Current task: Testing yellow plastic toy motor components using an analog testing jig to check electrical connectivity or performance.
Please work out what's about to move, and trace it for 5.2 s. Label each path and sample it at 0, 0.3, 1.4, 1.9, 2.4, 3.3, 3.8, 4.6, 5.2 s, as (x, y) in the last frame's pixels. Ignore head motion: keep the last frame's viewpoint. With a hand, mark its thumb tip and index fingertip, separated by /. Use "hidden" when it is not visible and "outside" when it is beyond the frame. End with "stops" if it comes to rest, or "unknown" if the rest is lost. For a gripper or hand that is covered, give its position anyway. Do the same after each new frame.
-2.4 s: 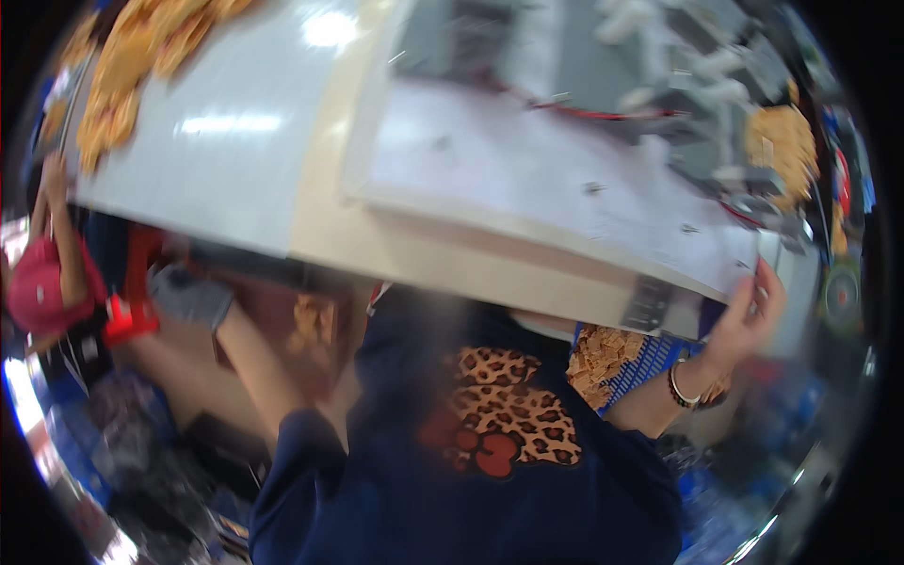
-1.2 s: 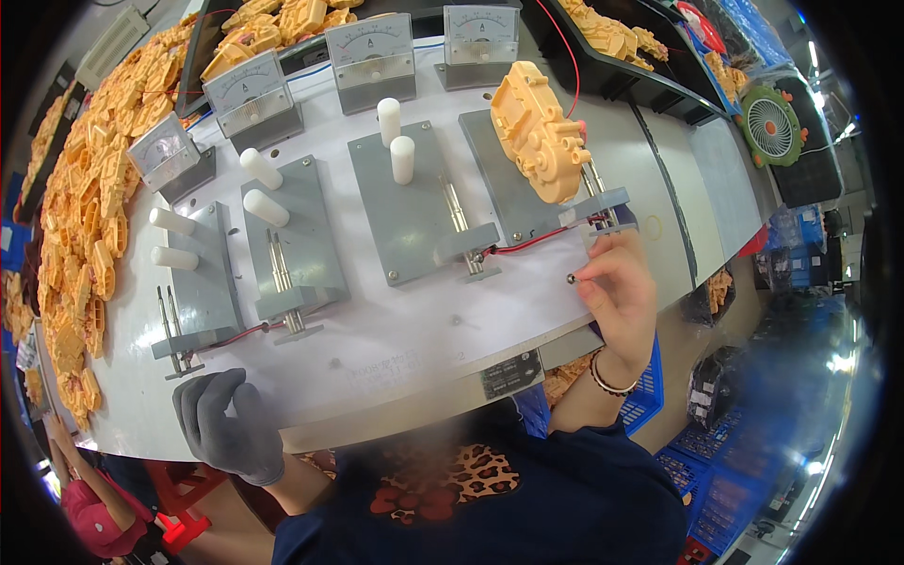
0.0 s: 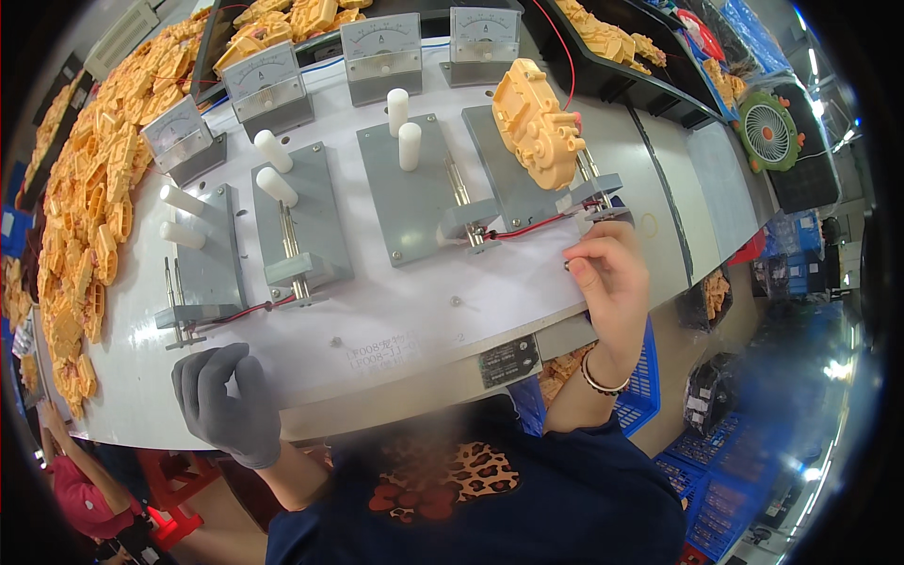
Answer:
yellow plastic motor gearbox: (537, 123) (537, 123) hidden (245, 507) hidden hidden hidden hidden hidden
yellow plastic motor gearbox: hidden hidden hidden hidden hidden (145, 335) (170, 339) (122, 216) (164, 252)
left hand: (237, 359)/(235, 353) (241, 355)/(239, 352) (577, 91)/(555, 82) (233, 510)/(233, 504) (290, 486)/(296, 482) (162, 366)/(129, 342) (152, 335)/(150, 309) (112, 160)/(105, 130) (123, 230)/(104, 197)
right hand: (569, 262)/(570, 254) (567, 258)/(569, 252) (571, 250)/(595, 219) (666, 280)/(686, 246) (581, 340)/(585, 318) (399, 452)/(395, 451) (246, 402)/(212, 307) (258, 428)/(193, 355) (275, 421)/(225, 333)

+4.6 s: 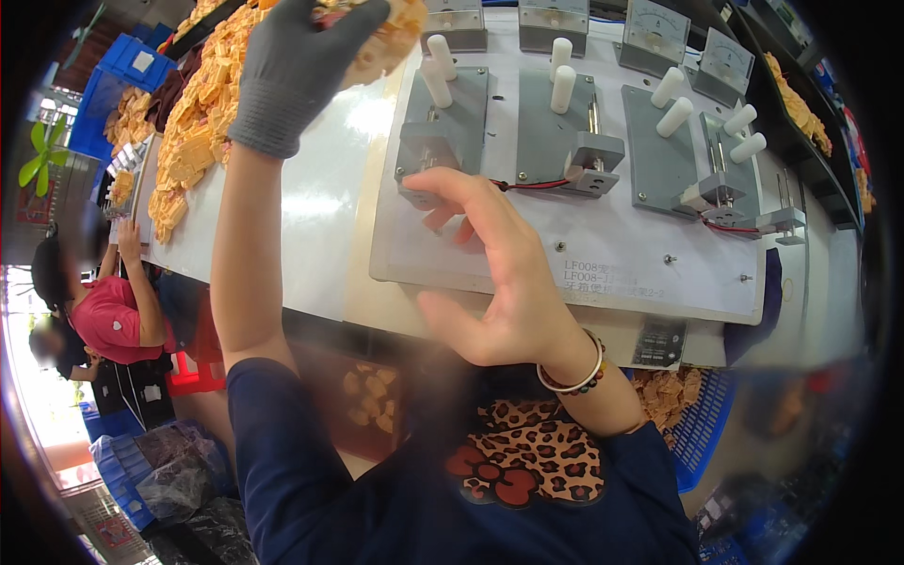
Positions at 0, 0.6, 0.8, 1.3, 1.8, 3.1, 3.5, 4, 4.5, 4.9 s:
yellow plastic motor gearbox: (376, 35) (428, 79) stops
yellow plastic motor gearbox: hidden hidden (238, 142) (249, 147) (384, 37) (556, 85) stops
yellow plastic motor gearbox: hidden hidden hidden hidden hidden (241, 151) (218, 148) (538, 6) (677, 145) (683, 120)
left hand: outside (338, 65)/(318, 34) (250, 143)/(215, 135) (256, 162)/(239, 156) (378, 76)/(378, 7) (264, 150)/(229, 153) (183, 162)/(235, 112) outside (717, 140)/(676, 93) (314, 34)/(290, 13)
right hand: (432, 298)/(417, 186) (458, 298)/(472, 180) (549, 327)/(575, 238) (610, 277)/(635, 219) (569, 263)/(590, 183) (701, 305)/(749, 254) (693, 251)/(732, 195) (670, 276)/(703, 216) (667, 289)/(704, 218) (722, 354)/(769, 294)

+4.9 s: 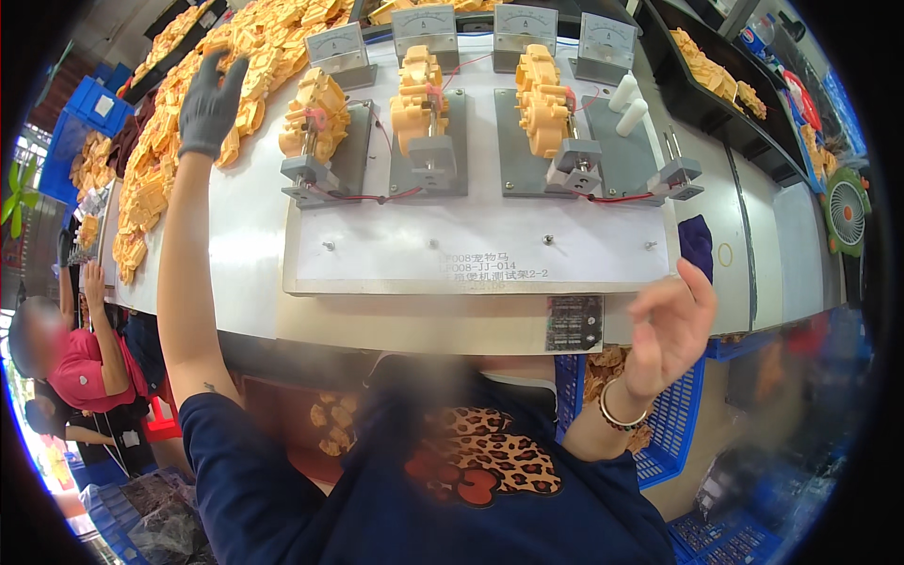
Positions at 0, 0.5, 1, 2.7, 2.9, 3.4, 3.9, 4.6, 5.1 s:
yellow plastic motor gearbox: hidden (236, 143) (247, 130) (647, 95) (643, 133) (639, 114) stops
left hand: (247, 83)/(229, 63) (230, 170)/(211, 146) (259, 164)/(238, 144) (651, 81)/(657, 74) (611, 108)/(650, 104) (480, 324)/(499, 289) (335, 231)/(322, 250) (439, 257)/(435, 252) (438, 260)/(432, 255)
right hand: (631, 323)/(678, 255) (629, 318)/(643, 287) (635, 321)/(641, 305) (652, 242)/(678, 206) (654, 240)/(681, 205) (658, 236)/(680, 216) (648, 243)/(659, 258) (541, 252)/(556, 252) (556, 245)/(568, 240)

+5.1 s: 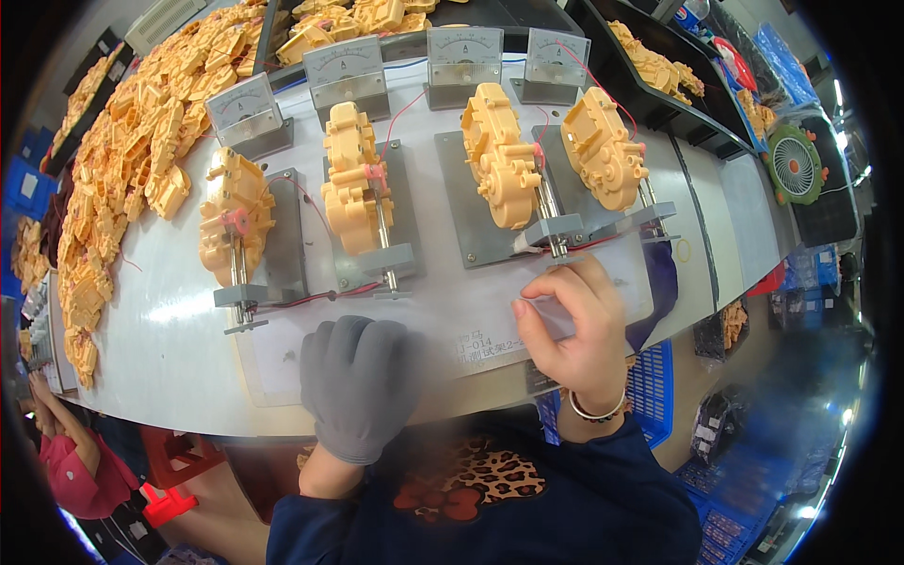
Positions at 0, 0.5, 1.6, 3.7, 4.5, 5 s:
left hand: (402, 340)/(396, 341) (403, 341)/(397, 344) (401, 338)/(395, 342) (403, 339)/(397, 343) (288, 359)/(275, 348) (308, 352)/(292, 343)

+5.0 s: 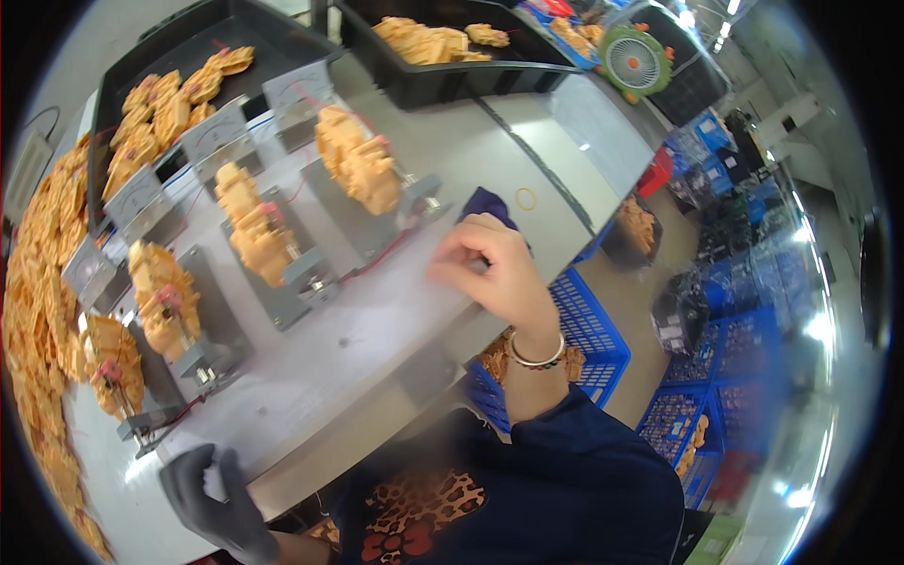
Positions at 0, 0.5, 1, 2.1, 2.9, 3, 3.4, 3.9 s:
left hand: (221, 457)/(205, 455) (260, 411)/(245, 410) (256, 406)/(245, 408) (264, 412)/(249, 409) stops
right hand: (434, 274)/(443, 262) (328, 378)/(336, 363) (342, 354)/(345, 346) stops

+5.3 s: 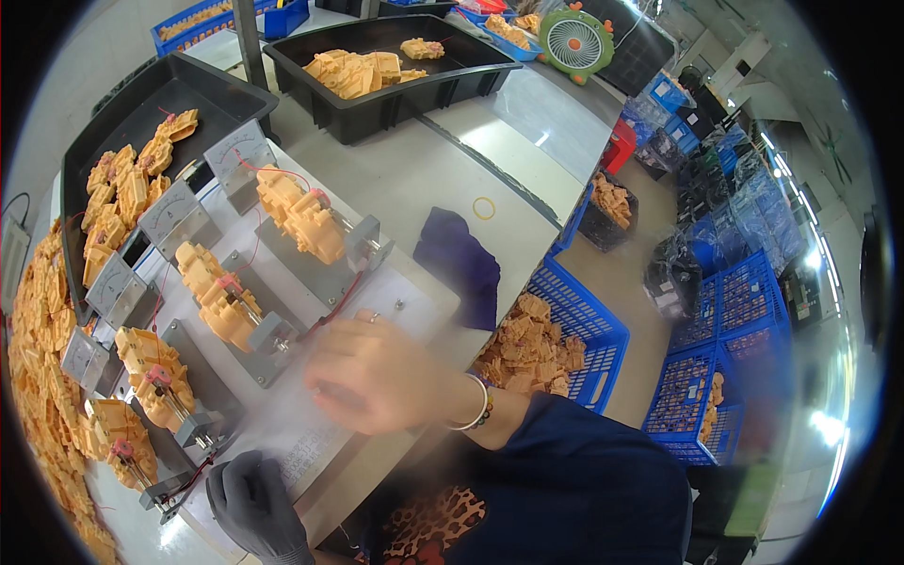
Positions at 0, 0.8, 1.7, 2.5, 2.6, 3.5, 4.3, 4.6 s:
left hand: (260, 468)/(253, 465) (206, 508)/(219, 529) (214, 519)/(205, 520) (214, 513)/(198, 511) (216, 511)/(203, 511) (262, 469)/(257, 473) (259, 477)/(252, 473) (255, 472)/(248, 464)
right hand: (326, 397)/(325, 387) (402, 307)/(408, 306) (317, 399)/(328, 388) stops

